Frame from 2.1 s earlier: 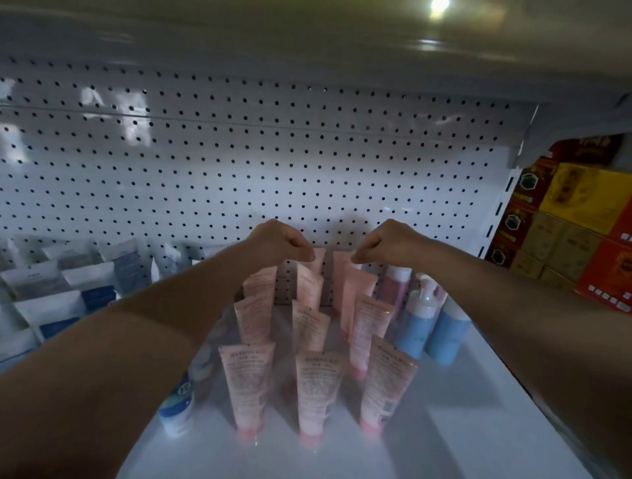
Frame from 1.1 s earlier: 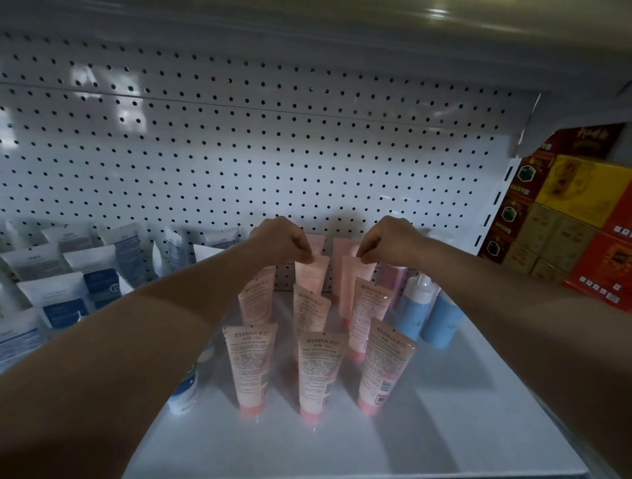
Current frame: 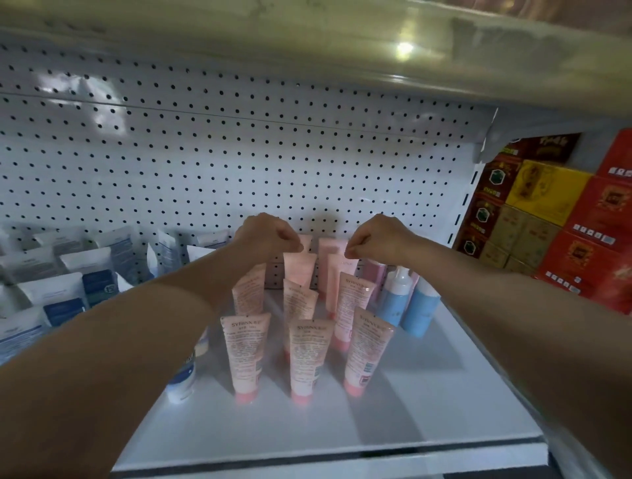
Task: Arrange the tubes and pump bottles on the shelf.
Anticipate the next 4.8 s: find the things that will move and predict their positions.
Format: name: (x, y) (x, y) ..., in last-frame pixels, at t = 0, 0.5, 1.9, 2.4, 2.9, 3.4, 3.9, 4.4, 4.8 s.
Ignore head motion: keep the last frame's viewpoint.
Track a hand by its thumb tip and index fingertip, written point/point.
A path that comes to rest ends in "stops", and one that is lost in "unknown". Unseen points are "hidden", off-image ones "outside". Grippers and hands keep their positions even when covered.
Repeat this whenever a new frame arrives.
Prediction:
pink tube: (351, 304) (353, 302) (353, 313) (355, 307) (357, 305) (377, 330) (385, 349) stops
left hand: (305, 247)/(300, 243) (309, 266)/(297, 267) (304, 285)/(304, 276) (311, 285)/(316, 278) (310, 283)/(316, 277) (312, 282)/(304, 279) (324, 310)/(308, 311) (333, 317)/(306, 324) (307, 324)/(315, 319)
right hand: (346, 254)/(347, 251) (345, 274)/(353, 270) (353, 287)/(340, 262) (351, 284)/(345, 263) (349, 285)/(345, 265) (361, 297)/(359, 278) (376, 313)/(371, 294) (396, 318)/(360, 299) (376, 321)/(364, 292)

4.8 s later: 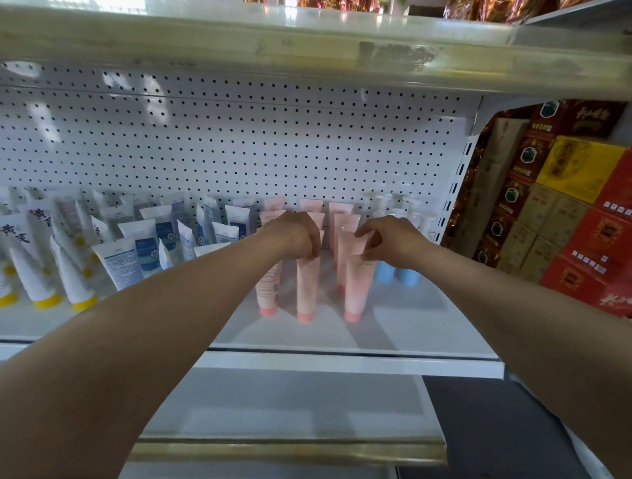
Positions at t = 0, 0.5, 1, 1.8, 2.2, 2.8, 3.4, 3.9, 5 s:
left hand: (309, 256)/(315, 253) (314, 255)/(318, 241) (287, 229)/(287, 223) (226, 217)/(227, 215) (239, 214)/(237, 211) (223, 236)/(220, 231) (216, 253)/(218, 244) (213, 257)/(214, 248) (215, 252)/(218, 245)
right hand: (363, 257)/(356, 237) (363, 255)/(350, 239) (353, 226)/(350, 210) (263, 238)/(269, 220) (259, 243)/(264, 224) (269, 246)/(268, 229) (263, 239)/(250, 225) (271, 241)/(239, 237) (262, 254)/(240, 237)

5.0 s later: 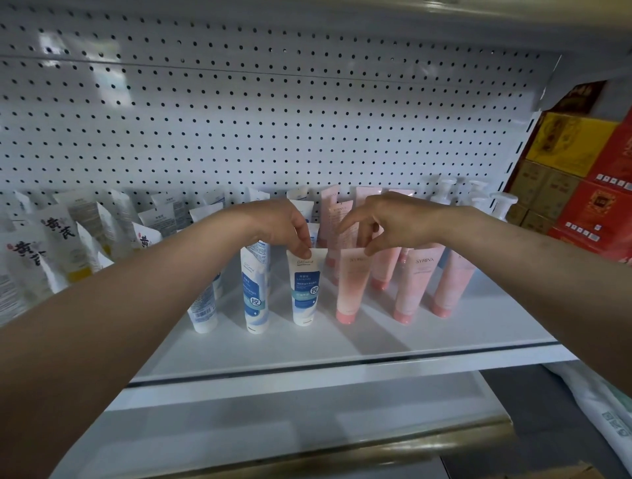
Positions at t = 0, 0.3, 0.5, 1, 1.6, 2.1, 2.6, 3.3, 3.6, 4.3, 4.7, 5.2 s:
pink tube: (347, 238) (347, 238) (347, 238) (347, 238) (347, 238) (346, 239) (349, 240) (339, 248) stops
left hand: (310, 256)/(308, 247) (312, 255)/(310, 245) (313, 248)/(308, 240) (304, 238)/(301, 231) (304, 214)/(302, 215) (319, 212)/(304, 218) (308, 229)/(307, 223) (300, 225)/(303, 211) (308, 230)/(304, 220) (309, 229)/(304, 222) (309, 228)/(304, 223) (300, 187)/(294, 190)
right hand: (368, 254)/(338, 236) (366, 255)/(336, 236) (367, 256)/(337, 236) (368, 256)/(338, 237) (352, 224)/(342, 206) (349, 226)/(338, 204) (342, 224)/(338, 201) (336, 216)/(332, 198) (361, 218)/(329, 203) (348, 227)/(329, 203) (351, 227)/(333, 204) (336, 201)/(335, 180)

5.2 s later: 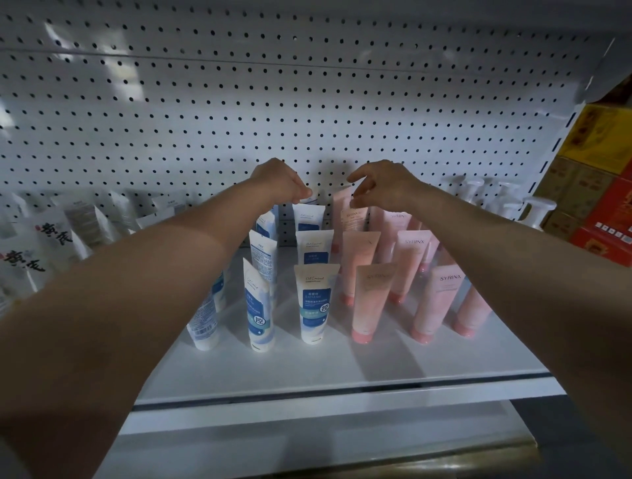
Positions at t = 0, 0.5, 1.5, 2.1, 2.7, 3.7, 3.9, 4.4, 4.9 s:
left hand: (310, 191)/(304, 194) (312, 207)/(295, 197) (311, 210)/(296, 202) (308, 212)/(293, 203) (307, 211)/(297, 204) (299, 187)/(291, 184) (306, 191)/(295, 186) (308, 197)/(299, 189) (303, 194)/(303, 189)
right hand: (350, 206)/(349, 182) (349, 212)/(347, 186) (354, 207)/(354, 185) (372, 211)/(343, 189) (349, 217)/(337, 191) (344, 189)/(343, 166) (345, 194)/(343, 172) (347, 194)/(344, 176) (340, 197)/(339, 181)

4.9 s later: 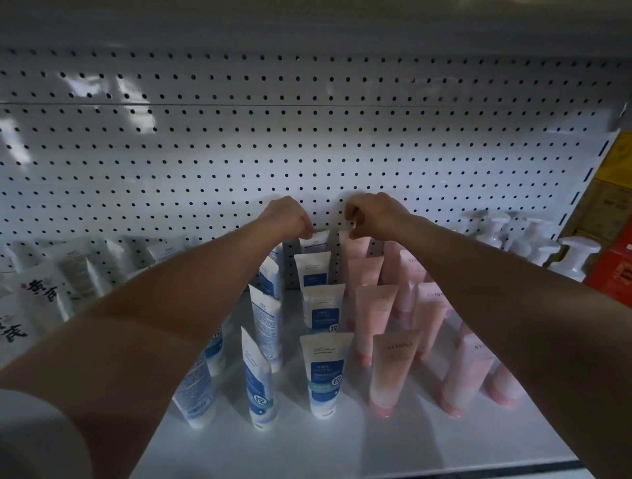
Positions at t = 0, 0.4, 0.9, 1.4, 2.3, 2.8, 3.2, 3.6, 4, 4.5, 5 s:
white and blue tube: (276, 254) (276, 254) (276, 254) (276, 254) (265, 249) (262, 246) (262, 247) (261, 247) (258, 247) hidden hidden
left hand: (310, 235)/(310, 229) (313, 236)/(304, 229) (317, 238)/(303, 230) (301, 220)/(276, 231) (277, 234)/(262, 232) (264, 236)/(262, 231) (267, 236)/(263, 229) (268, 239)/(265, 231) (268, 235)/(268, 224) (271, 261)/(274, 251) (279, 263)/(277, 256)
right hand: (351, 237)/(349, 221) (363, 237)/(349, 225) (367, 230)/(346, 226) (322, 221)/(329, 208) (309, 236)/(317, 224) (324, 233)/(315, 224) (322, 233)/(310, 226) (318, 235)/(307, 226) (314, 232)/(307, 222) (298, 230)/(298, 217) (298, 236)/(299, 224)

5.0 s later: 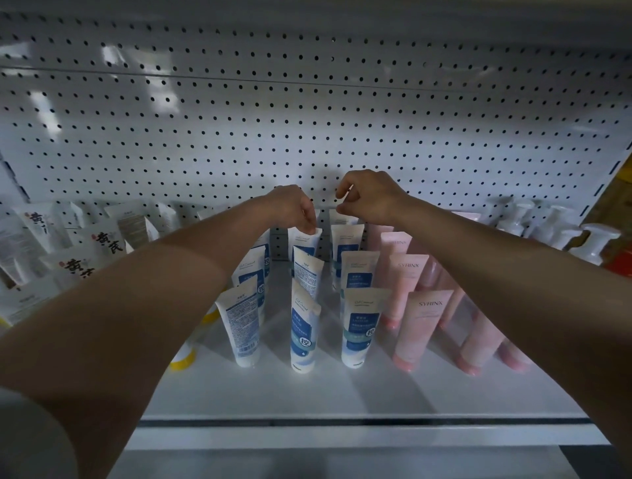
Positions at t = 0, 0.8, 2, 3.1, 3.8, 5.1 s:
white and blue tube: (303, 241) (302, 240) hidden hidden hidden (275, 254)
white and blue tube: (306, 271) (306, 271) (307, 271) (304, 273) (303, 272) (282, 295)
left hand: (317, 232)/(314, 227) (314, 230)/(311, 224) (252, 249)/(245, 242) (251, 256)/(251, 248) (252, 254)/(251, 247) (234, 294)/(237, 286)
right hand: (338, 207)/(339, 197) (331, 206)/(331, 197) (323, 238)/(289, 236) (303, 263)/(287, 236) (300, 260)/(289, 236) (313, 298)/(307, 265)

